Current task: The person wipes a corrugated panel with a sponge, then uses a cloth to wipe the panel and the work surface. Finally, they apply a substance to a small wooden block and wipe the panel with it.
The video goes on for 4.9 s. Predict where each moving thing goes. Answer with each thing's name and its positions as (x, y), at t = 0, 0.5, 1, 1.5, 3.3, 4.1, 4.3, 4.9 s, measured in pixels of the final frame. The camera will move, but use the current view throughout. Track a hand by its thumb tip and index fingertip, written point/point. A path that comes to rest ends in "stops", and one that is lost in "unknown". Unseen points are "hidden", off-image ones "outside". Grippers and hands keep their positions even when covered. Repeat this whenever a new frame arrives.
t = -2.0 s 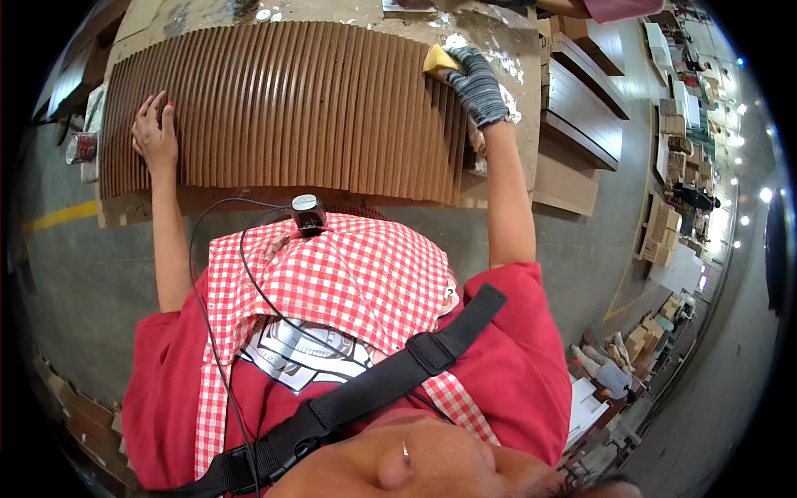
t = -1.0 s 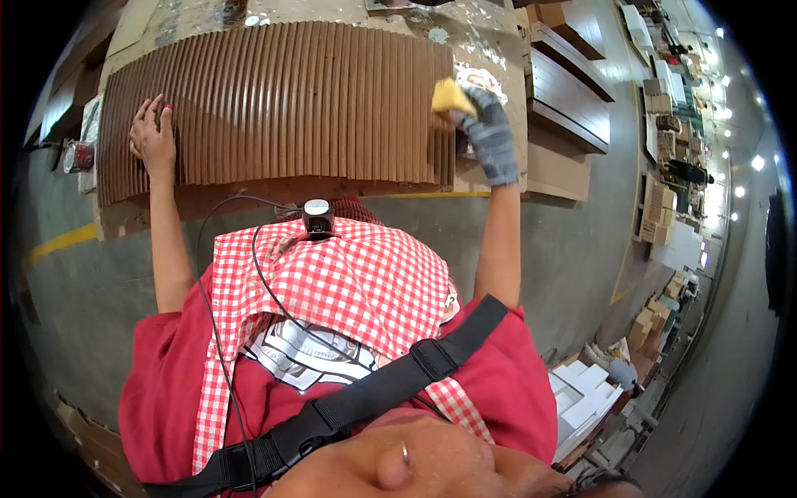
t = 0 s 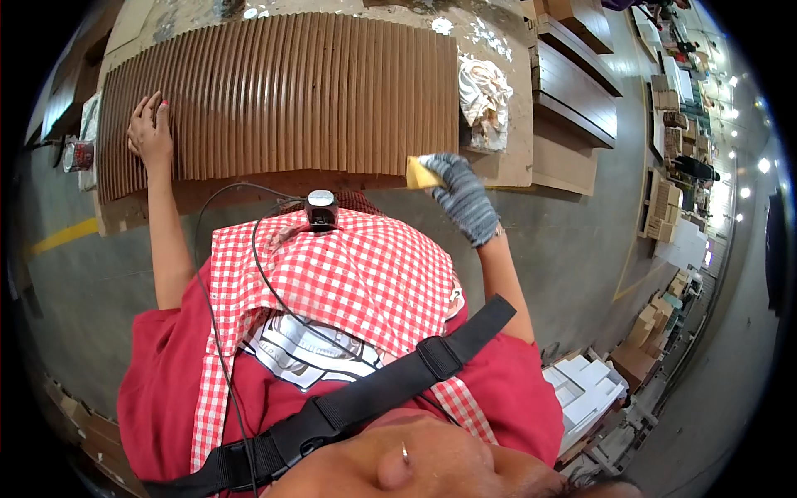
yellow sponge: (422, 173) (462, 62) (437, 57) (439, 201) (460, 168) (474, 44) (472, 62) (470, 178)
left hand: (164, 104)/(157, 93) (157, 102)/(151, 91) (156, 103)/(149, 94) (156, 102)/(152, 92) (154, 89)/(152, 81) (155, 94)/(151, 88) (155, 92)/(152, 86) (159, 84)/(157, 78)
right hand: (427, 188)/(426, 158) (464, 73)/(472, 52) (434, 67)/(437, 49) (448, 214)/(444, 185) (471, 183)/(472, 155) (476, 53)/(480, 37) (474, 73)/(478, 54) (472, 189)/(480, 167)

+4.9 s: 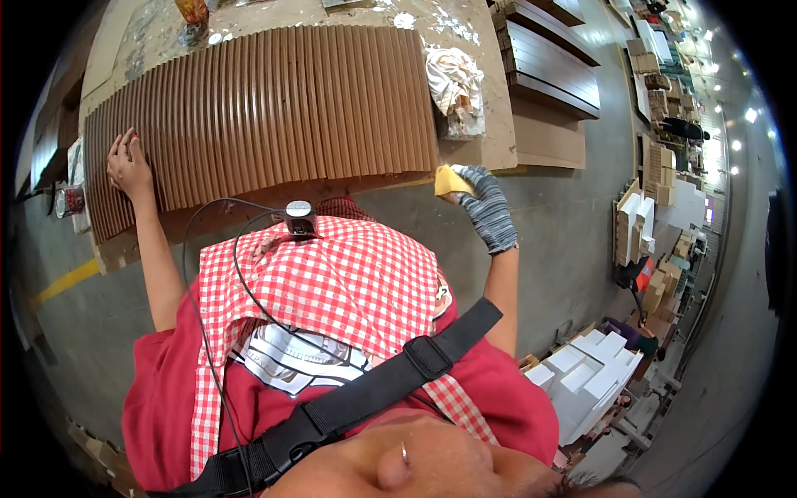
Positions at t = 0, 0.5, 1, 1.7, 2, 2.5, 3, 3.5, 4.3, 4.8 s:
yellow sponge: (450, 182) (438, 170) (428, 104) (326, 56) (372, 59) (452, 106) (449, 113) (416, 111) (392, 86) (322, 46)
left hand: (134, 136)/(132, 129) (108, 167)/(103, 157) (126, 184)/(119, 177) (140, 212)/(134, 203) (145, 203)/(139, 194) (124, 193)/(117, 186) (120, 182)/(118, 174) (122, 190)/(122, 182) (114, 237)/(119, 220) (116, 242)/(123, 227)
right hand: (454, 193)/(458, 169) (448, 180)/(457, 154) (456, 102)/(461, 84) (376, 46)/(379, 25) (435, 55)/(436, 34) (464, 121)/(468, 100) (454, 122)/(468, 99) (430, 118)/(430, 99) (409, 92)/(411, 72) (391, 51)/(389, 36)

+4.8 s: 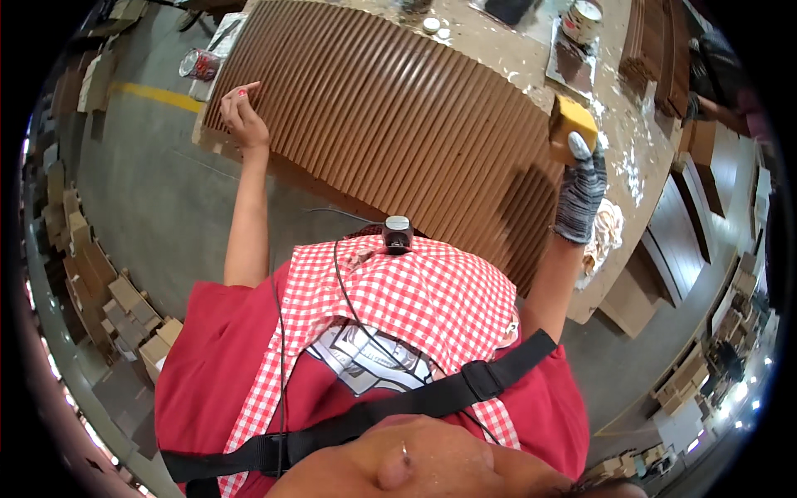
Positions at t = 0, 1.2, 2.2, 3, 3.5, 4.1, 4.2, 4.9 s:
yellow sponge: (572, 127) (585, 78) (496, 24) stops
crumpled white cloth: (604, 234) hidden (593, 210) (610, 142) (580, 109) (514, 50) (509, 57) (443, 141)
left hand: (241, 92)/(256, 84) (270, 91)/(287, 87) (274, 83)/(290, 79) (314, 45)/(329, 44) (355, 112)/(367, 118) (461, 172)/(449, 180) (449, 172)/(460, 163) (444, 166)/(434, 171)
right hand: (577, 138)/(580, 122) (585, 75)/(599, 66) (587, 209)/(608, 202) (600, 138)/(612, 132) (572, 104)/(581, 100) (505, 47)/(515, 39) (503, 55)/(509, 45) (447, 152)/(447, 131)

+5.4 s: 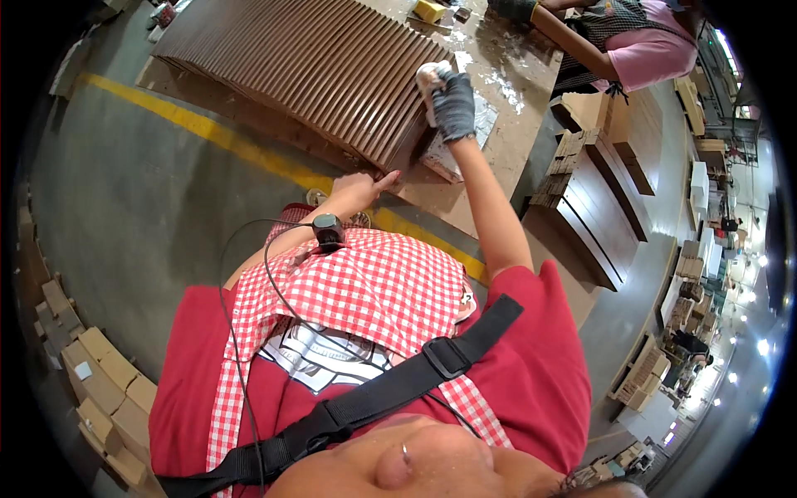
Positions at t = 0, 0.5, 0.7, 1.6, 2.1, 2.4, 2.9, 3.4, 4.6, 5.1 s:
crumpled white cloth: (432, 82) (438, 68) (412, 107) (396, 127) (410, 116) (461, 88) (492, 96) (497, 98) hidden hidden
left hand: (387, 186)/(387, 182) (377, 188)/(390, 178) (386, 184)/(373, 200) (376, 178)/(373, 185) (398, 172)/(376, 193) (400, 202)/(413, 193) (432, 212)/(415, 215) (322, 201)/(320, 209) (365, 269)/(350, 255) (441, 278)/(442, 249)
right hand: (435, 81)/(433, 75) (443, 58)/(442, 53) (413, 109)/(412, 96) (393, 131)/(404, 111) (411, 116)/(415, 104) (450, 88)/(458, 87) (484, 93)/(497, 92) (494, 99)/(507, 93) (385, 54)/(397, 44) (340, 63)/(349, 48)

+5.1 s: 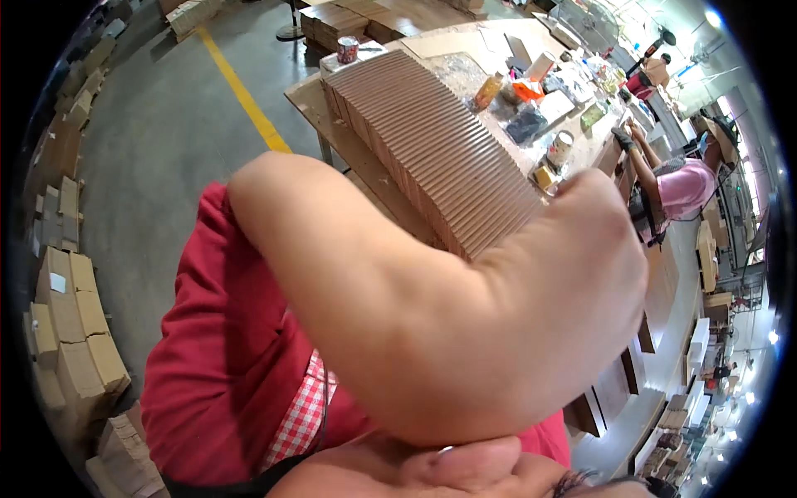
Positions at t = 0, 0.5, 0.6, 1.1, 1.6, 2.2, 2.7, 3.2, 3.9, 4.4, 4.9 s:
crumpled white cloth: hidden hidden hidden (534, 240) (482, 295) (530, 230) (521, 212) (484, 260) (483, 225) (504, 182) (445, 272)
left hand: (531, 310)/(538, 291) (584, 307)/(593, 280) (577, 247)/(577, 220) (488, 307)/(466, 306) (457, 312)/(458, 298) (451, 314)/(475, 302) (455, 316)/(475, 303) (463, 316)/(458, 312) (480, 309)/(454, 317) (435, 302)/(423, 318) (375, 279)/(373, 292)
right hand: (439, 165)/(449, 156) (527, 227)/(537, 221) (531, 228)/(540, 223) (536, 242)/(539, 230) (485, 300)/(484, 282) (523, 231)/(528, 220) (523, 207)/(532, 191) (472, 270)/(475, 245) (480, 227)/(480, 208) (509, 176)/(514, 161) (460, 273)/(450, 254)

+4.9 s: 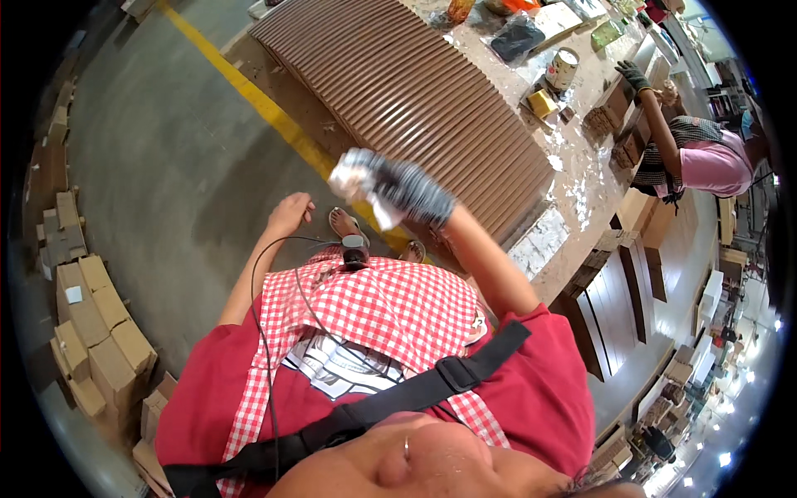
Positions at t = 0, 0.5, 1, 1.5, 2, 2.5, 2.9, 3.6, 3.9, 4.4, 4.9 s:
crumpled white cloth: (357, 181) (420, 150) (448, 119) (465, 116) (520, 46) (557, 47) (557, 54) (563, 119) (562, 62) (512, 24) (463, 125)
plastic bottle of amber liquid: (460, 9) (460, 9) (460, 9) (460, 9) (460, 9) (460, 9) (520, 54) (580, 70) (524, 39) (491, 48) (495, 44)
left hand: (306, 196)/(310, 210) (289, 180)/(296, 193) (290, 166)/(299, 179) (296, 167)/(306, 179) (261, 126)/(275, 133) (249, 154)/(267, 157) (255, 160)/(273, 164) (233, 160)/(253, 159) (228, 155)/(248, 156) (221, 168)/(240, 166) (261, 121)/(278, 126)
right hand: (377, 180)/(363, 159) (415, 152)/(417, 133) (463, 108)/(450, 92) (451, 118)/(459, 100) (524, 44)/(528, 35) (559, 38)/(565, 30) (553, 49)/(563, 46) (587, 102)/(573, 91) (564, 53)/(568, 50) (506, 26)/(509, 14) (459, 122)/(464, 106)

